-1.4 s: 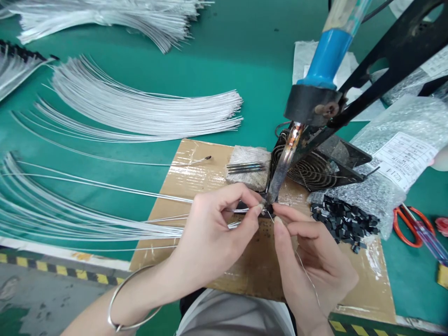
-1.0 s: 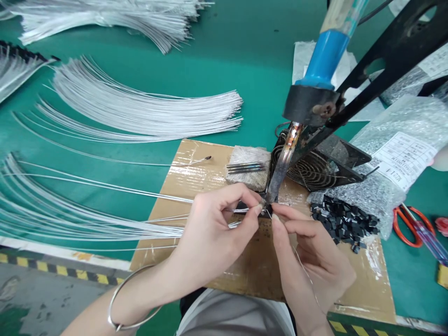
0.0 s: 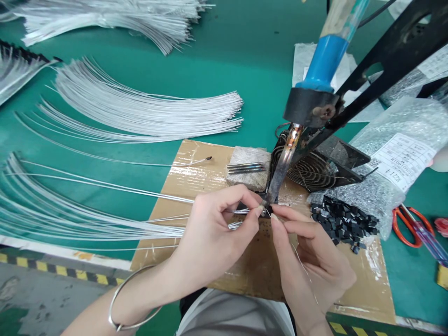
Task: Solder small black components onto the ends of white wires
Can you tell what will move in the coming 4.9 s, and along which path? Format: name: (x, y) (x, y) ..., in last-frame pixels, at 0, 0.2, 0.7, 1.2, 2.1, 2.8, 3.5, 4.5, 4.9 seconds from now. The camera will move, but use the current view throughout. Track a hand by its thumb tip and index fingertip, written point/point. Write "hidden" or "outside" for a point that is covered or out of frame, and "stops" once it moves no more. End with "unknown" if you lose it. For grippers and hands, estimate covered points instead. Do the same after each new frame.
thin silver solder wire: (303, 266) (303, 266) (303, 266) (303, 265) (304, 266) (304, 267) (304, 268) (369, 254) (355, 249)
pair of white wires: (133, 190) (133, 190) (134, 190) (134, 190) (137, 191) (135, 190) (132, 191) (114, 174) (114, 174)
small black component: (269, 210) (269, 210) (269, 210) (269, 211) (269, 210) (268, 210) (268, 212) (224, 173) (224, 173)
left hand: (258, 207)/(260, 218) (258, 209)/(261, 219) (259, 208)/(261, 219) (258, 208)/(262, 220) (259, 207)/(263, 217) (259, 208)/(262, 219) (257, 209)/(261, 221) (205, 213)/(208, 215) (194, 235)/(201, 236)
right hand: (271, 226)/(275, 228) (271, 227)/(275, 228) (271, 226)/(275, 225) (271, 226)/(275, 226) (273, 222)/(275, 227) (270, 225)/(274, 224) (272, 226)/(275, 233) (401, 253)/(350, 232) (379, 244)/(340, 237)

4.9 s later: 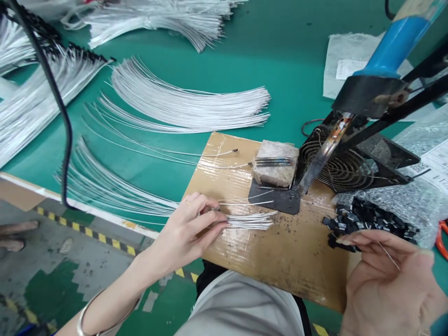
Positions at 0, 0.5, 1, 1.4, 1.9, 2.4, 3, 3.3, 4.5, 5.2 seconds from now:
thin silver solder wire: (389, 255) (386, 257) (384, 261) (391, 289) (365, 294) (374, 287) (362, 287) (346, 282) (353, 270) (347, 269)
pair of white wires: hidden hidden (156, 198) (165, 189) (168, 192) (171, 188) (176, 188) (176, 191) (182, 189) (188, 186)
small black component: hidden hidden hidden hidden hidden (334, 231) (324, 231) (307, 229) (299, 227) (292, 225)
left hand: (220, 219)/(226, 221) (213, 216)/(222, 221) (230, 233)/(233, 244) (239, 219)/(234, 236) (247, 228)/(263, 232) (256, 233)/(254, 246) (266, 229)/(268, 240) (270, 227)/(274, 238) (273, 221)/(275, 231) (282, 221)/(285, 233)
right hand: (420, 252)/(370, 240) (408, 245)/(361, 241) (412, 254)/(360, 244) (351, 234)/(345, 234) (328, 223)/(330, 220) (336, 235)/(336, 226) (328, 238)/(321, 226) (313, 236)/(308, 224) (305, 228)/(301, 221) (297, 225)/(295, 218)

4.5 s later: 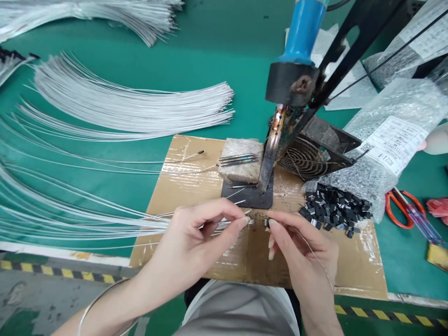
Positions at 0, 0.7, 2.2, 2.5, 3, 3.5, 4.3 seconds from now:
thin silver solder wire: (315, 256) (308, 256) (303, 259) (302, 253) stops
pair of white wires: (122, 207) (125, 203) (129, 191) (129, 189) (128, 185) (128, 185) (124, 186)
small black component: (267, 223) (258, 222) (261, 203) (260, 200) stops
left hand: (241, 221)/(244, 231) (248, 220)/(252, 232) (248, 199)/(251, 209) (249, 197)/(253, 208) (249, 193)/(254, 202) stops
right hand: (272, 223)/(268, 217) (264, 221)/(260, 215) (278, 218)/(280, 231) (277, 213)/(279, 228) stops

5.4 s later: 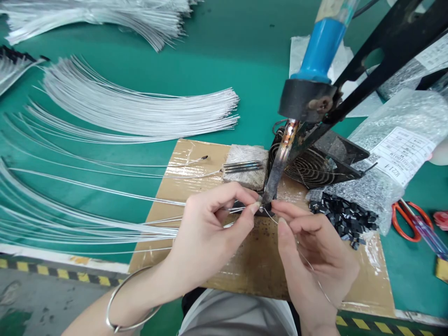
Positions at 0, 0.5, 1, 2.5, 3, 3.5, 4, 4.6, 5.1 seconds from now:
thin silver solder wire: (311, 268) (311, 267) (311, 267) (306, 270) (303, 270) stops
pair of white wires: (130, 196) (129, 196) (129, 196) (127, 197) (123, 196) (123, 196) (122, 196) (119, 196) (117, 198)
right hand: (279, 223)/(284, 238) (279, 222)/(284, 237) (280, 223)/(283, 238) (277, 221)/(279, 234) (274, 225)/(277, 233) stops

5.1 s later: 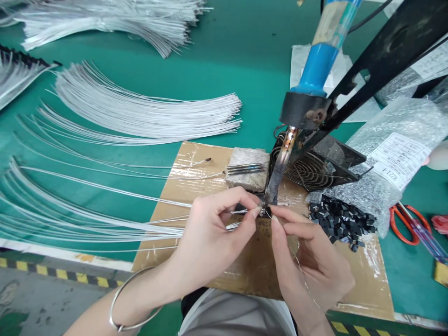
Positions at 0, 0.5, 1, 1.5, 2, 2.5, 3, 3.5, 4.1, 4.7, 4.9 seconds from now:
thin silver solder wire: (300, 268) (315, 268) (343, 268) (343, 270) (350, 275) (351, 277) (337, 291) (348, 284) (329, 281) (310, 275) (306, 272)
pair of white wires: (133, 195) (126, 196) (110, 190) stops
small black component: (268, 212) (249, 212) (212, 177) (213, 189) stops
pair of white wires: hidden hidden hidden hidden hidden (121, 204) (123, 211) (126, 212) (132, 210) (138, 207) (137, 205)
small black component: hidden hidden hidden hidden hidden hidden (303, 238) (307, 237) (291, 234) (267, 236) (261, 236)
left hand: (255, 209)/(259, 219) (233, 218)/(241, 227) (195, 188)/(200, 183) (210, 231)/(220, 230) (217, 225)/(226, 229) (220, 249)/(219, 262) (235, 240)/(233, 253) (242, 234)/(242, 245) (244, 230)/(244, 242) (248, 231)/(248, 240) (250, 232)/(252, 243)
right hand: (275, 224)/(274, 232) (288, 224)/(290, 236) (315, 224)/(320, 235) (314, 226)/(319, 237) (320, 231)/(325, 242) (321, 238)/(319, 239) (302, 238)/(308, 239) (308, 242)/(311, 242) (293, 237)/(293, 234) (272, 234)/(269, 233) (268, 233)/(263, 232)

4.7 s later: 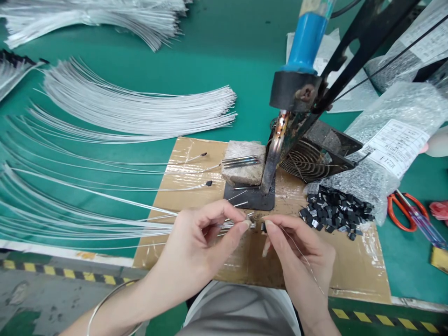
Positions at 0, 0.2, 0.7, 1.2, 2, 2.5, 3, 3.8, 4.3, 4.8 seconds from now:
thin silver solder wire: (307, 262) (302, 260) (300, 257) (301, 257) (301, 257) (312, 275) (295, 259) (302, 251) stops
pair of white wires: (130, 202) (128, 199) (131, 197) (130, 196) (131, 197) (131, 196) (134, 191) (135, 184) stops
small black component: (264, 227) (257, 227) (257, 226) (257, 225) (258, 225) (261, 214) (263, 205) (265, 197) stops
left hand: (245, 223)/(245, 231) (247, 224)/(248, 234) (247, 223)/(250, 233) (248, 221)/(251, 232) (248, 222)/(251, 233) (250, 212)/(252, 221) (250, 204)/(253, 214) (252, 195)/(256, 203) stops
right hand: (268, 225)/(265, 224) (264, 224)/(259, 223) (264, 223)/(259, 222) (264, 222)/(259, 220) (265, 222)/(260, 220) (295, 222)/(289, 227) (275, 223)/(278, 233) (277, 211)/(282, 225) stops

